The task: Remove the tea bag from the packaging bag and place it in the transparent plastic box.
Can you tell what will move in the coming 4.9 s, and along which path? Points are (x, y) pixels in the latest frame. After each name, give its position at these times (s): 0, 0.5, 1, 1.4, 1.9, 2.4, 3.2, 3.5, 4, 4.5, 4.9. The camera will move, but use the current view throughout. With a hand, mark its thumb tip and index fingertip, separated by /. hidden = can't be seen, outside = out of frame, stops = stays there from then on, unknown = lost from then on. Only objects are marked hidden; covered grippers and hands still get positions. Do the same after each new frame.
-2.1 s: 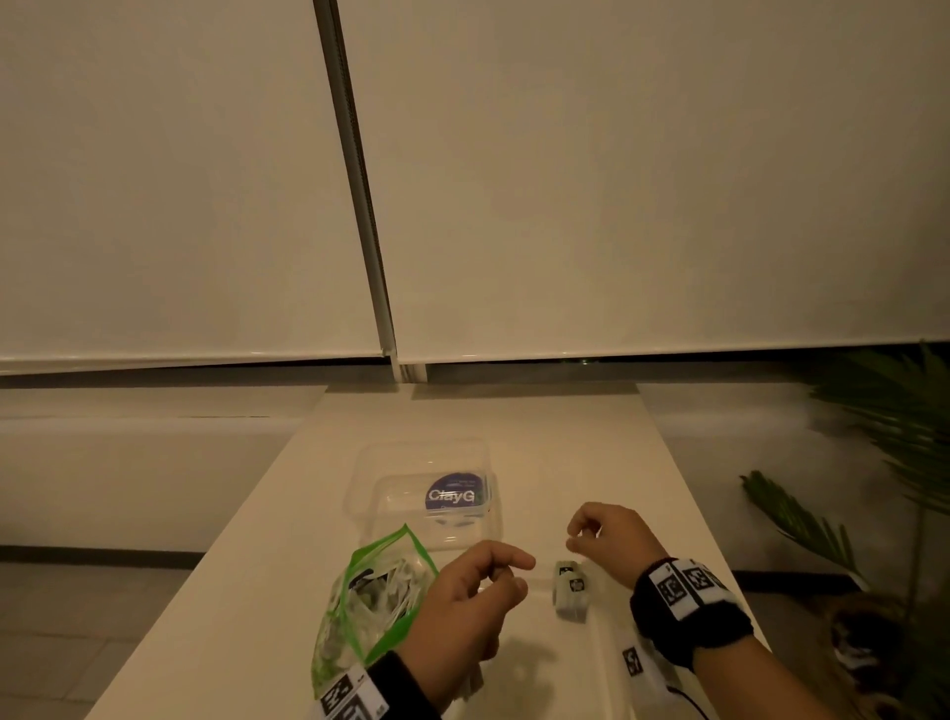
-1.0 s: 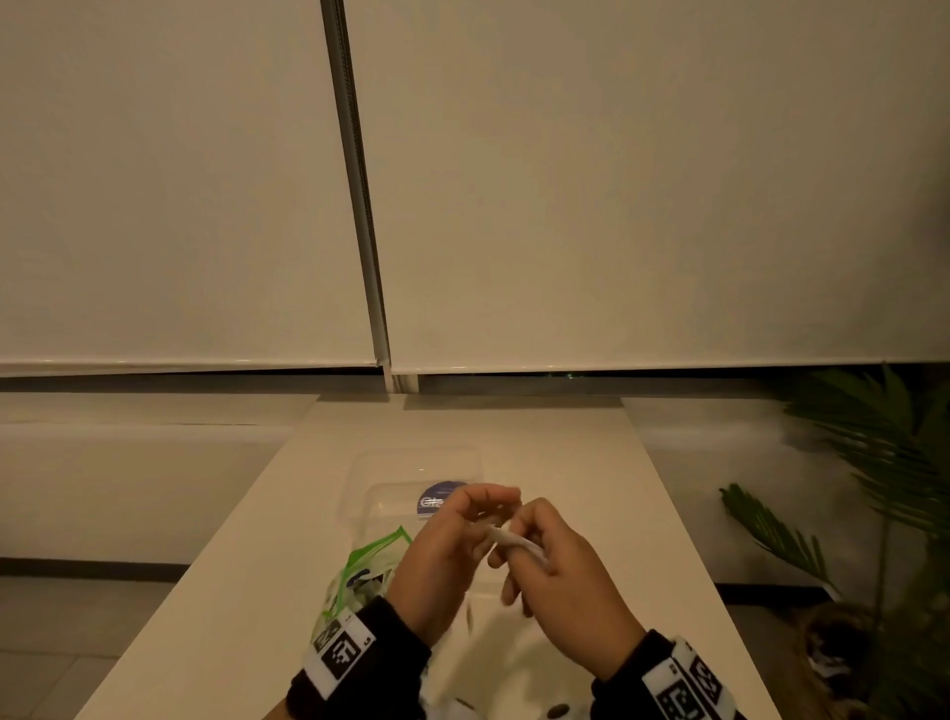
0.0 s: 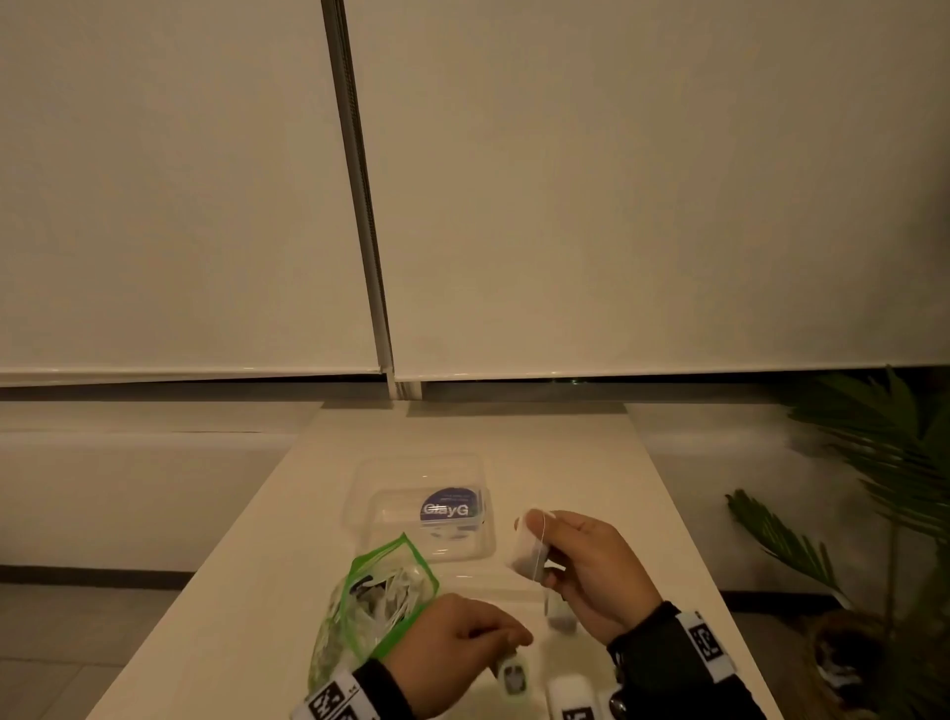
tea bag with green tag: (528, 552) (517, 601) (523, 603) (527, 591) (517, 589) (503, 602) (521, 579) (522, 574) (508, 572) (505, 597) (504, 588)
left hand: (516, 633)/(535, 643) (511, 542)/(533, 520) (516, 556)/(520, 518) (501, 565)/(515, 572) (495, 557)/(505, 562) (511, 533)/(512, 528) (495, 552)/(518, 560) (497, 553)/(528, 557) (504, 538)/(498, 514) (505, 564)/(493, 521) (499, 556)/(486, 515)
right hand: (524, 515)/(513, 536) (497, 567)/(524, 577) (516, 574)/(514, 576) (519, 551)/(529, 566) (516, 552)/(511, 567) (495, 576)/(501, 593) (532, 544)/(499, 564) (534, 546)/(506, 571) (524, 553)/(512, 535) (515, 552)/(513, 555) (518, 545)/(527, 540)

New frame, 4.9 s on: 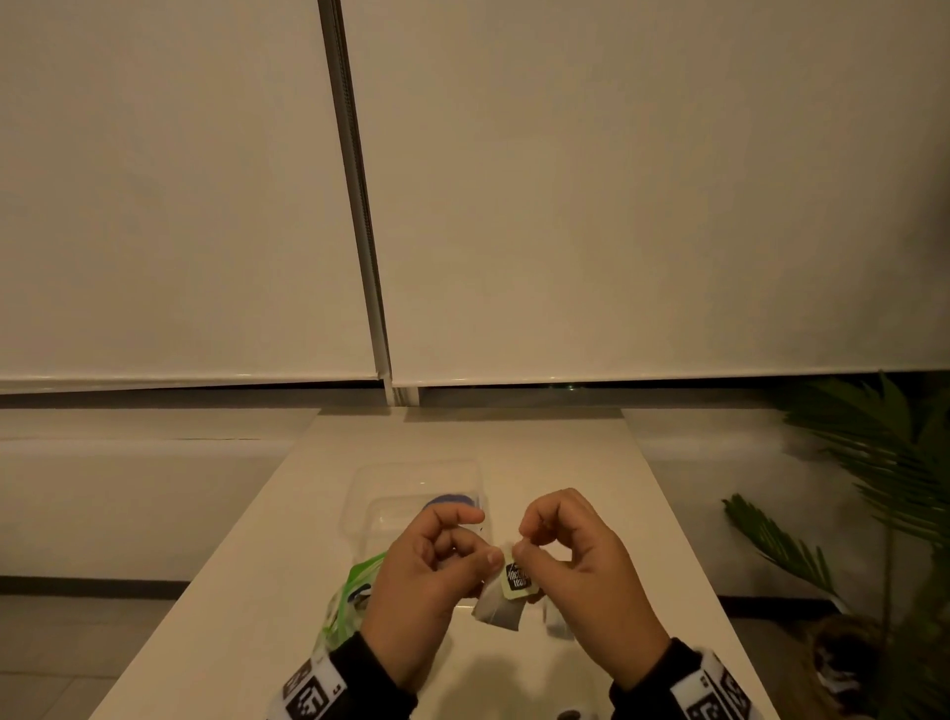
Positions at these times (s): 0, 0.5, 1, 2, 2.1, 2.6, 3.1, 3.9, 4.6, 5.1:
tea bag with green tag: (503, 595) (503, 606) (519, 570) (541, 545) (545, 545) (555, 564) (565, 617) (563, 610) stops
left hand: (498, 564)/(484, 522) (515, 582)/(512, 555) (512, 547)/(510, 524) (527, 543)/(512, 500) (534, 542)/(517, 500) (540, 552)/(532, 518) (544, 652)/(547, 631) (562, 679)/(574, 637) (554, 673)/(578, 642) (552, 668)/(566, 646)
right hand: (517, 552)/(526, 548) (516, 564)/(515, 579) (534, 518)/(518, 524) (545, 532)/(556, 533) (548, 533)/(562, 545) (555, 541)/(552, 546) (565, 617)/(567, 615) (577, 580)/(573, 584) (577, 587)/(578, 584) (577, 599)/(586, 603)

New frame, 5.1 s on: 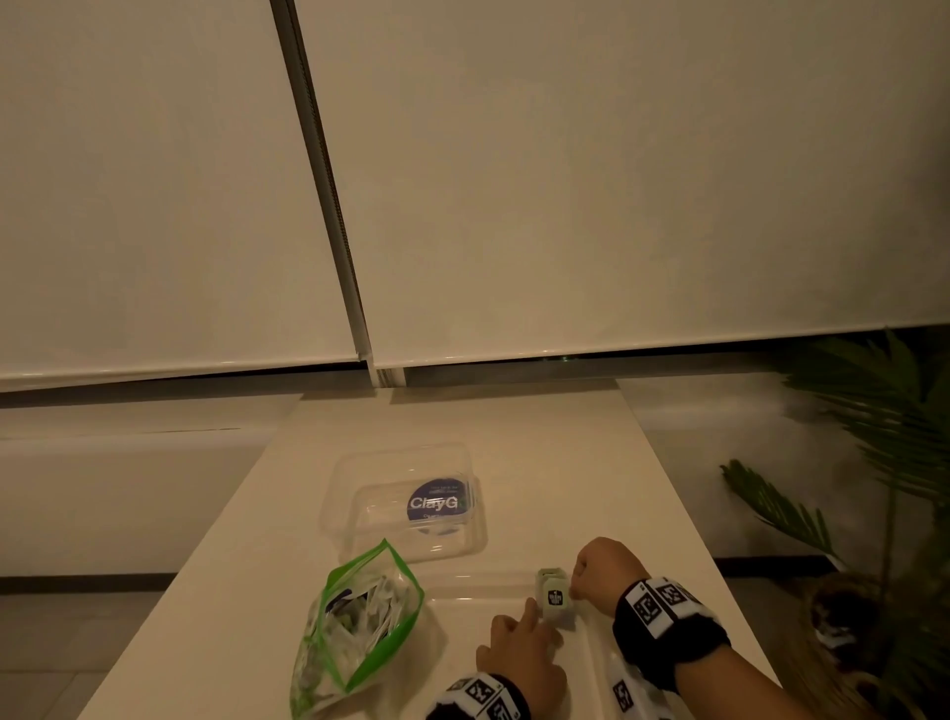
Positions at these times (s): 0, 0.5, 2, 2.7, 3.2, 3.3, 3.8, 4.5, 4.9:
tea bag with green tag: hidden hidden (447, 574) (515, 534) (506, 563) (504, 563) (517, 547) (542, 575) (539, 604)
bunch of tea bags: hidden hidden (415, 602) (467, 619) (460, 577) (458, 577) (472, 582) (443, 551) (409, 531)
left hand: (551, 663)/(565, 636) (551, 665)/(569, 632) (438, 587)/(458, 542) (490, 564)/(495, 569) (510, 577)/(502, 562) (509, 577)/(501, 563) (523, 594)/(524, 578) (482, 569)/(490, 570) (452, 543)/(460, 547)
right hand: (575, 586)/(585, 592) (567, 578)/(581, 582) (446, 545)/(444, 545) (532, 549)/(538, 548) (532, 573)/(544, 552) (527, 574)/(541, 560) (523, 538)/(522, 547) (529, 593)/(529, 565) (545, 619)/(528, 605)

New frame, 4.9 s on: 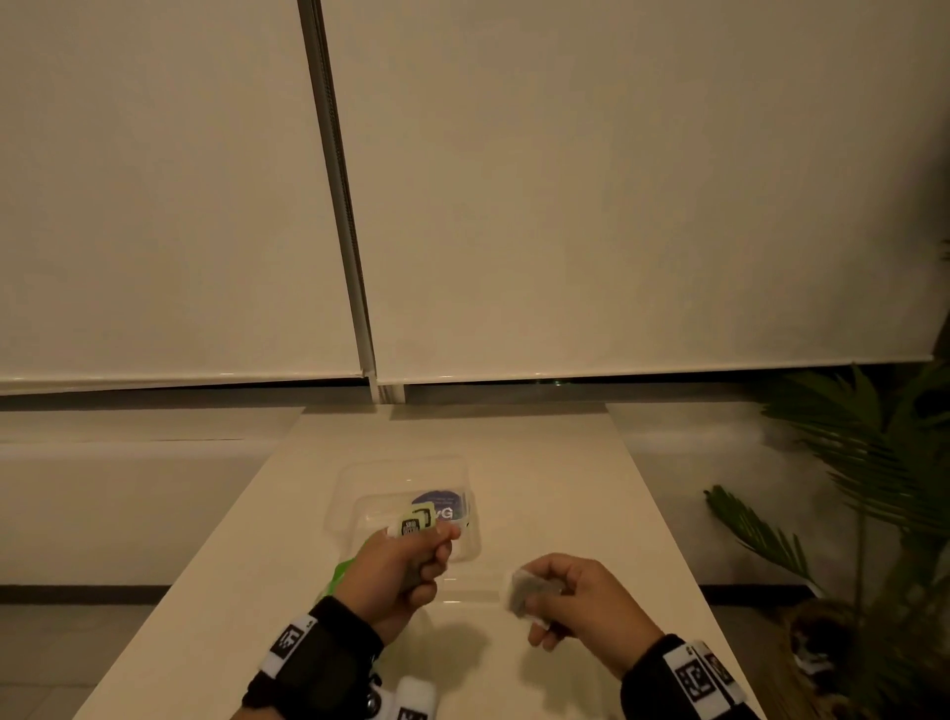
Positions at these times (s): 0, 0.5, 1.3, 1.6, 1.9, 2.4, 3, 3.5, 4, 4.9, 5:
tea bag with green tag: (528, 592) (494, 628) (494, 600) (516, 604) (530, 555) (500, 578) (508, 611) (510, 609) (517, 608) (511, 582) (508, 563)
bunch of tea bags: (414, 523) (435, 499) (434, 496) (442, 505) (463, 625) (454, 573) (453, 539) (456, 540) (448, 546) (453, 544) (444, 524)
left hand: (453, 534)/(459, 539) (471, 505)/(480, 514) (466, 502)/(478, 513) (481, 517)/(488, 526) (508, 659)/(503, 655) (489, 589)/(476, 594) (488, 557)/(488, 521) (513, 566)/(505, 549) (495, 576)/(498, 573) (496, 548)/(506, 544) (486, 524)/(491, 519)
right hand: (533, 608)/(518, 595) (494, 645)/(487, 634) (491, 576)/(472, 577) (503, 571)/(489, 578) (529, 519)/(514, 524) (494, 537)/(488, 559) (489, 569)/(508, 573) (500, 569)/(501, 581) (499, 569)/(492, 580) (502, 552)/(496, 556) (507, 541)/(501, 545)

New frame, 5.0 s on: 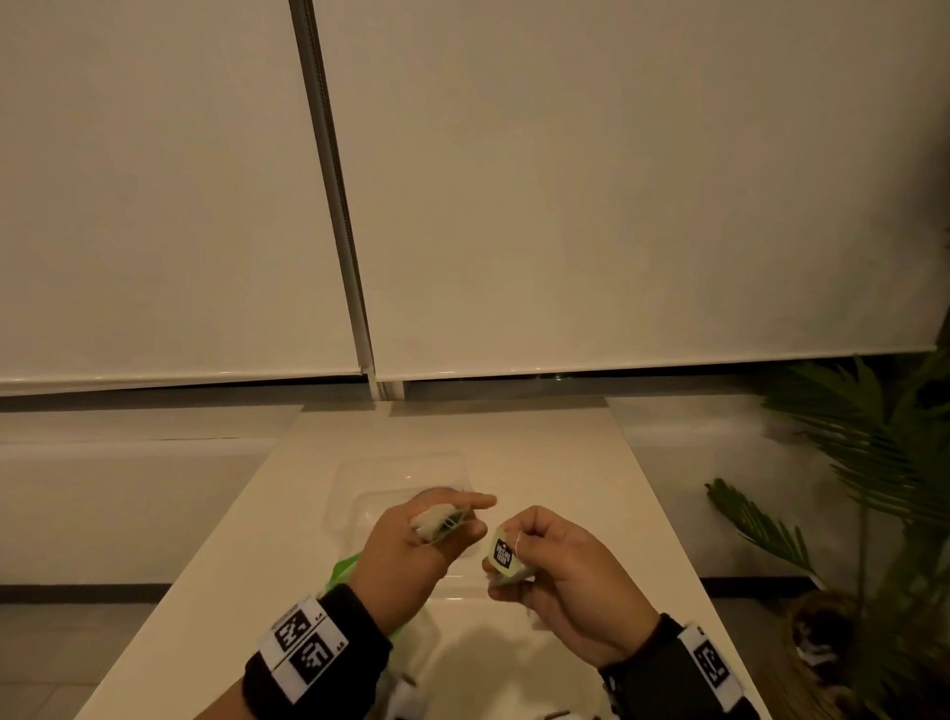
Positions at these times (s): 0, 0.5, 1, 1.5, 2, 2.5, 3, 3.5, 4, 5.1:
tea bag with green tag: (506, 561) (499, 540) (500, 545) (493, 529) (522, 561) (547, 603) (537, 605) (541, 616) stops
bunch of tea bags: (441, 523) (439, 538) (447, 534) (437, 521) (473, 546) (476, 586) (470, 653) (491, 646) (491, 588) (456, 572)
tea bag with green tag: hidden hidden hidden hidden hidden hidden hidden hidden (507, 566) (502, 545)
left hand: (484, 523)/(489, 518) (490, 542)/(484, 552) (495, 548)/(488, 551) (488, 525)/(486, 525) (513, 552)/(514, 560) (500, 594)/(500, 606) (492, 665)/(492, 662) (499, 672)/(525, 643) (496, 612)/(515, 569) (495, 559)/(495, 564)
right hand: (506, 539)/(500, 543) (504, 522)/(491, 520) (499, 539)/(505, 528) (490, 551)/(491, 529) (527, 541)/(520, 528) (557, 603)/(552, 599) (549, 597)/(538, 595) (522, 556)/(530, 561) (513, 554)/(513, 565) (512, 536)/(519, 541)

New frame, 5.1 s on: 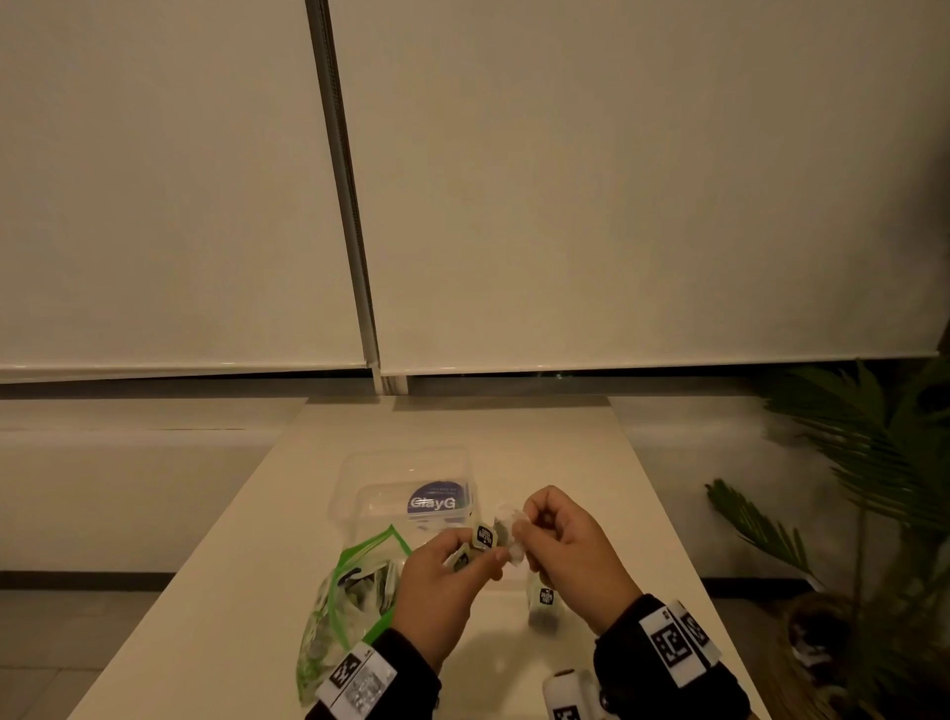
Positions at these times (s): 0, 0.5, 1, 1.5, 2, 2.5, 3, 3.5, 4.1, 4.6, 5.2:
bunch of tea bags: (462, 560) (451, 557) (439, 555) (408, 536) (420, 461) (475, 627) hidden hidden hidden (439, 497) hidden
tea bag with green tag: (508, 534) (512, 562) (531, 551) (547, 556) (498, 613) (531, 527) (524, 538) (503, 573) (504, 525) (498, 582) (493, 563)
left hand: (500, 548)/(501, 553) (488, 547)/(489, 514) (476, 548)/(488, 564) (437, 525)/(448, 541) (458, 445)/(470, 438) (538, 650)/(528, 644) (491, 580)/(487, 591) (469, 506)/(483, 494) (466, 578)/(485, 574) (475, 495)/(482, 495) (470, 535)/(480, 535)
right hand: (517, 526)/(524, 531) (509, 538)/(505, 556) (529, 545)/(502, 544) (528, 524)/(516, 544) (478, 603)/(491, 620) (529, 498)/(519, 516) (514, 510)/(509, 520) (487, 550)/(508, 561) (509, 508)/(511, 519) (491, 553)/(499, 576) (496, 541)/(502, 565)

